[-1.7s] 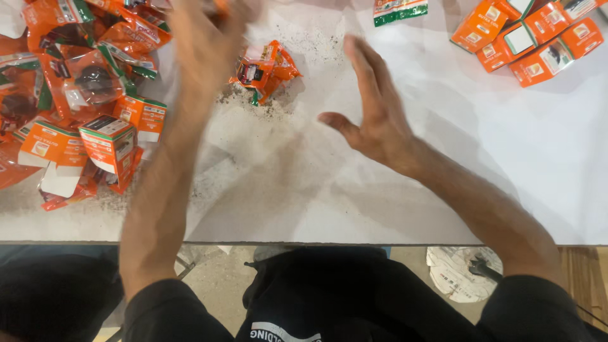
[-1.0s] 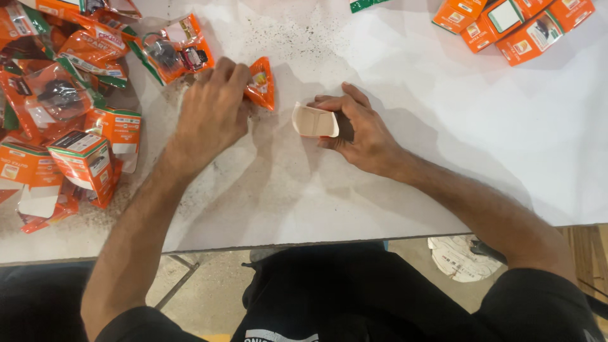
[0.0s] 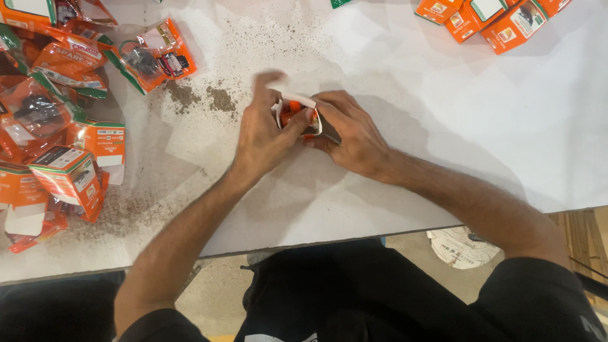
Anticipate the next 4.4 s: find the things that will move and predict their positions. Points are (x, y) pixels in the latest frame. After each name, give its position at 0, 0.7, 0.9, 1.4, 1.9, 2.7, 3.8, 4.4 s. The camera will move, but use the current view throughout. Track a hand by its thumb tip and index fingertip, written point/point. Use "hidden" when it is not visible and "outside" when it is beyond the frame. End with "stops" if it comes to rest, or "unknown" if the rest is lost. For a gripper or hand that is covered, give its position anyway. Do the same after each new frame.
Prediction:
small orange carton: (299, 117) (299, 118) (298, 118) (303, 130) (300, 128) hidden hidden hidden
orange plastic parts packet: (154, 56) (154, 56) (154, 56) (154, 56) (154, 56) (154, 56) (298, 136) (298, 115)
small orange carton: hidden hidden hidden hidden hidden hidden (314, 120) (297, 113)
left hand: (305, 110)/(286, 92) (286, 107)/(297, 105) (289, 112)/(291, 110) (305, 150)/(296, 128) (303, 148)/(294, 139) unknown
right hand: (308, 145)/(309, 102) (310, 135)/(307, 102) (310, 136)/(304, 106) (315, 142)/(319, 112) (311, 146)/(314, 114) (301, 130)/(316, 69) (308, 139)/(308, 101) (305, 142)/(314, 93)

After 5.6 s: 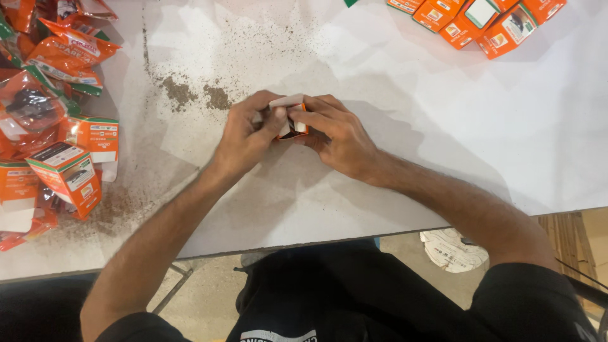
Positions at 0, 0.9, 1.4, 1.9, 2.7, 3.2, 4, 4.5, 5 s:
orange plastic parts packet: outside outside outside outside (310, 129) (311, 137) (307, 118) hidden hidden
left hand: (287, 111)/(292, 106) (298, 159)/(289, 144) (299, 150)/(298, 126) (313, 50)/(332, 18) (324, 151)/(329, 149) (307, 145)/(308, 131) (305, 108)/(295, 107) (298, 115)/(300, 111) (311, 148)/(309, 127)
right hand: (299, 140)/(292, 111) (308, 139)/(307, 100) unknown

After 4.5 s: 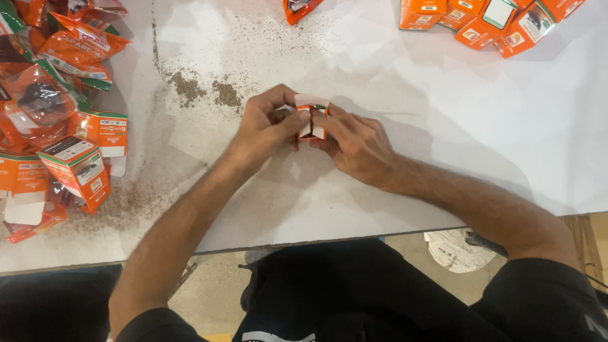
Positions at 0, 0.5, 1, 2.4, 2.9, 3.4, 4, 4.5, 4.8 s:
small orange carton: hidden hidden hidden hidden hidden outside (330, 83) (314, 116) (307, 112)
orange plastic parts packet: (301, 9) (301, 9) (301, 9) (301, 9) (301, 9) (301, 9) outside (313, 106) (306, 111)
left hand: (305, 112)/(308, 109) (318, 146)/(316, 125) (318, 147)/(304, 136) unknown
right hand: (313, 145)/(317, 119) (320, 141)/(331, 110) (313, 149)/(317, 104) (371, 67)/(402, 18) (380, 50)/outside (382, 30)/outside (328, 107)/(333, 65) (313, 138)/(313, 104) (313, 141)/(314, 109)

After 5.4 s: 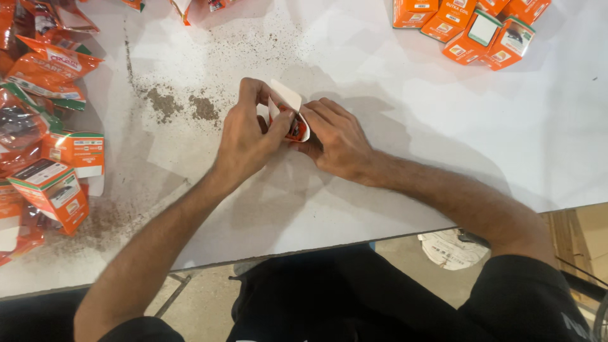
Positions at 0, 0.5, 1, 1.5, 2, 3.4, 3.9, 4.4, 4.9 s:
small orange carton: (290, 116) (287, 118) (278, 125) (294, 128) (290, 129) hidden hidden hidden hidden
small orange carton: hidden hidden hidden hidden hidden (175, 43) (290, 36) (303, 64) (290, 88)
orange plastic parts packet: hidden hidden hidden hidden hidden hidden outside (219, 53) (202, 73)
orange plastic parts packet: hidden hidden hidden hidden hidden hidden hidden (242, 21) (189, 80)
left hand: (286, 114)/(267, 96) (274, 106)/(271, 97) (264, 113)/(264, 105) (275, 116)/(281, 116) (281, 135)/(281, 116) (170, 16)/outside (246, 24)/(276, 13) (282, 42)/(280, 28) (229, 95)/(195, 66)
right hand: (294, 147)/(295, 111) (292, 143)/(304, 98) (294, 146)/(293, 120) (305, 144)/(294, 121) (301, 149)/(295, 126) (302, 134)/(296, 91) (319, 76)/(328, 48) (277, 119)/(305, 31) (297, 117)/(298, 77)

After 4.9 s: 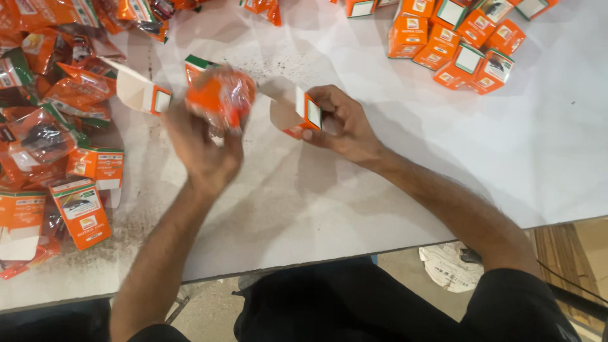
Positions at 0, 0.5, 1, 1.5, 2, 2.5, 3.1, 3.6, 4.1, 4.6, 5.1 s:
small orange carton: (296, 110) (299, 138) (282, 139) (283, 139) (291, 148) (292, 148) hidden hidden hidden hidden hidden
orange plastic parts packet: (220, 97) (292, 143) (283, 139) (280, 145) hidden hidden hidden hidden hidden hidden hidden
orange plastic parts packet: (199, 70) (199, 70) (199, 70) (199, 70) (199, 70) (199, 70) (199, 70) (236, 103) (276, 189) (303, 146) (296, 153)
small orange carton: hidden hidden hidden (79, 70) (79, 70) (79, 70) (109, 74) (296, 142) (307, 154) (298, 147) (292, 155)
left hand: (242, 116)/(214, 91) (293, 156)/(295, 143) (279, 138)/(268, 119) (272, 153)/(280, 134) (280, 153)/(283, 134) (297, 177)/(291, 158) (133, 98)/(49, 58) (245, 133)/(217, 89) (293, 206)/(263, 183) (302, 164)/(295, 152) (289, 159)/(292, 146)
right hand: (302, 136)/(303, 101) (302, 156)/(292, 120) (292, 160)/(295, 120) (292, 163)/(285, 138) (295, 163)/(299, 143) (300, 165)/(304, 135) (301, 158)/(323, 97) (300, 168)/(308, 115) (299, 178)/(306, 140) (296, 182)/(300, 146) (294, 182)/(300, 146)

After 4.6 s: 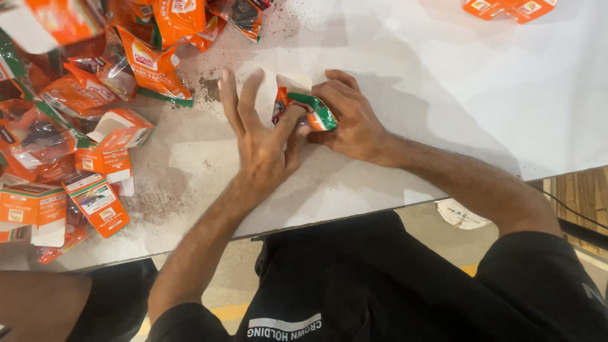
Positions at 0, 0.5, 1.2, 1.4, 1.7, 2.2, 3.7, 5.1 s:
small orange carton: (302, 103) (296, 112) (296, 112) (297, 111) (301, 118) (301, 117) hidden hidden
small orange carton: hidden hidden hidden hidden hidden hidden (299, 113) (285, 127)
orange plastic parts packet: (154, 66) (154, 66) (154, 66) (154, 66) (154, 66) (154, 66) (154, 66) (278, 127)
left hand: (308, 122)/(299, 108) (293, 115)/(296, 100) (289, 105)/(292, 101) (292, 105)/(294, 87) (308, 141)/(303, 117) (305, 137)/(297, 130) (229, 94)/(192, 66) (276, 130)/(258, 102)
right hand: (303, 139)/(305, 100) (300, 140)/(304, 100) (304, 131)/(301, 104) (308, 131)/(311, 116) (315, 129)/(320, 103) (306, 134)/(312, 105) (298, 135)/(300, 81) (298, 145)/(298, 104)

